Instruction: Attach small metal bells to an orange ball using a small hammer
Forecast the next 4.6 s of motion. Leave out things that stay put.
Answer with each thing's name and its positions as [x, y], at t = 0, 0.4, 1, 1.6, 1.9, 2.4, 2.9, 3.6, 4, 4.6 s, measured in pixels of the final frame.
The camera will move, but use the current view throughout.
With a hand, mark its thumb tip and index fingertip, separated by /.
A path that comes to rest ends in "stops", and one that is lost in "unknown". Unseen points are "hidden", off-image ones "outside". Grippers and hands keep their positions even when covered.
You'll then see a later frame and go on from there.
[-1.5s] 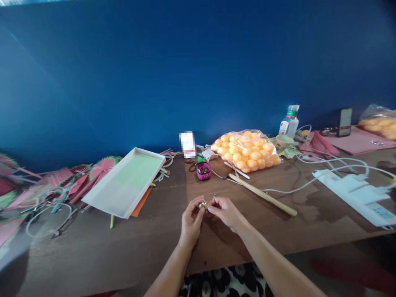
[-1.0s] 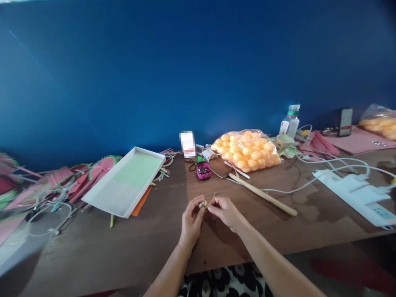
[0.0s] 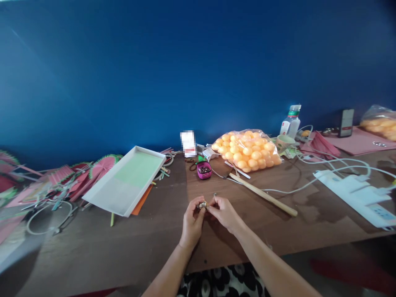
small wooden-handled hammer: [260, 193] [260, 193] [258, 193] [247, 196] [242, 207] [243, 204] [243, 204] [261, 196] [262, 194] [264, 197]
left hand: [204, 209]/[203, 200] [203, 207]/[203, 199] [202, 205]/[198, 202] [203, 205]/[201, 198] [205, 206]/[203, 197] [205, 207]/[202, 197] [206, 208]/[202, 196] [199, 202]/[198, 199] stops
right hand: [206, 206]/[208, 208] [206, 205]/[209, 208] [244, 183]/[243, 180] [242, 194]/[239, 189] [235, 206]/[229, 201] [231, 205]/[222, 202] [234, 203]/[227, 199] [252, 193]/[250, 187] [248, 186]/[245, 183] [215, 194]/[214, 193]

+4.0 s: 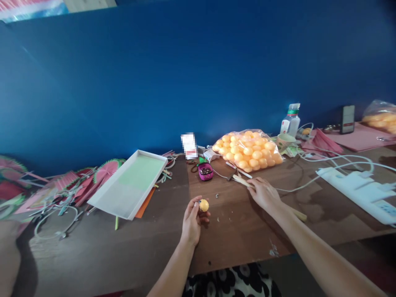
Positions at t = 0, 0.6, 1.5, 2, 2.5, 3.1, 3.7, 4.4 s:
left hand: [198, 203]/[200, 199] [200, 205]/[202, 200] [203, 206]/[202, 198] [204, 206]/[202, 199] [203, 206]/[203, 199] [203, 206]/[201, 199] [206, 209]/[203, 199] [208, 209]/[204, 199]
right hand: [250, 187]/[247, 183] [217, 195]/[216, 195] [220, 194]/[217, 194] [215, 198]/[213, 197] [213, 200]/[212, 198] [213, 201]/[212, 203] [211, 205]/[210, 208] [211, 204]/[211, 209]

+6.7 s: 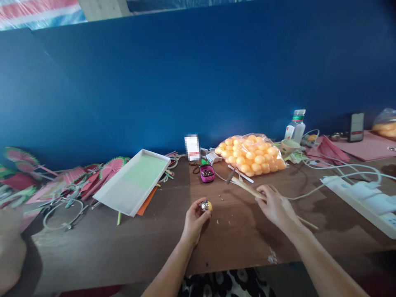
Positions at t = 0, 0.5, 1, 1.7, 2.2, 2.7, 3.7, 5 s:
small wooden-handled hammer: [265, 199] [244, 210] [254, 198] [258, 194] stops
left hand: [210, 211]/[205, 200] [210, 210]/[206, 200] [209, 210]/[204, 199] [202, 205]/[202, 201] [206, 208]/[205, 201] [206, 209]/[205, 200] stops
right hand: [257, 197]/[257, 194] [245, 213]/[241, 208] [254, 200]/[253, 193] [237, 193]/[233, 191] [224, 200]/[222, 202] [213, 206]/[212, 209] [210, 209]/[210, 210] [210, 209]/[212, 212]

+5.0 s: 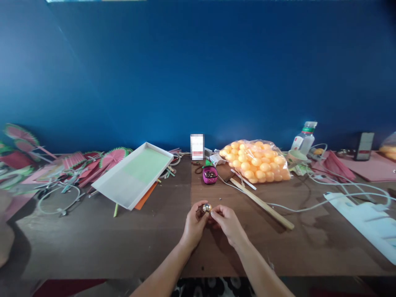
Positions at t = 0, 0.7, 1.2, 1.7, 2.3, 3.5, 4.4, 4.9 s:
small wooden-handled hammer: [260, 202] [260, 202] [260, 202] [264, 198] [247, 218] [259, 201] stops
small metal bell: [221, 199] [221, 199] [221, 199] [221, 199] [221, 199] [221, 200] [211, 208] hidden
left hand: [209, 213]/[207, 204] [209, 213]/[207, 204] [204, 209]/[204, 202] [207, 209]/[203, 201] [209, 211]/[206, 201] [203, 206]/[203, 201] [205, 211]/[206, 204] [207, 211]/[207, 204]
right hand: [210, 212]/[212, 215] [210, 210]/[213, 214] [239, 195]/[239, 195] [257, 196]/[255, 192] [247, 221]/[238, 209] [227, 200]/[223, 197] [212, 209]/[212, 210] [212, 212]/[212, 211]

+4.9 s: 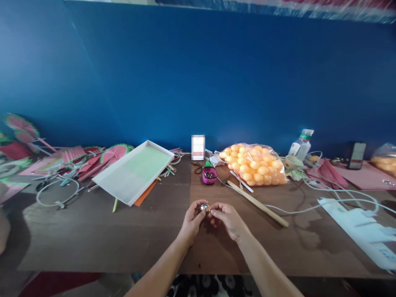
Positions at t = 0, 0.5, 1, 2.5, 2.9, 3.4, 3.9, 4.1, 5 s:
small wooden-handled hammer: [256, 202] [256, 202] [256, 202] [256, 202] [256, 202] [256, 202] [250, 212] [245, 214] [246, 213]
right hand: [210, 211]/[210, 210] [210, 211]/[210, 212] [210, 210]/[211, 213] [209, 211]/[210, 212] [209, 210]/[211, 213] [241, 193]/[240, 190] [243, 209]/[240, 202] [239, 216]/[233, 210] [238, 215]/[233, 209]

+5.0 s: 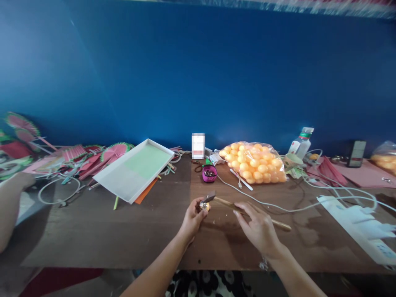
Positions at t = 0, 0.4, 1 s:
small wooden-handled hammer: [245, 210] [240, 214] [263, 203]
orange ball with metal bells: [205, 205] [204, 209] [195, 205]
left hand: [208, 209]/[205, 200] [208, 210]/[205, 202] [193, 199]/[197, 198]
right hand: [237, 212]/[232, 207] [234, 215]/[228, 209] [251, 195]/[249, 190]

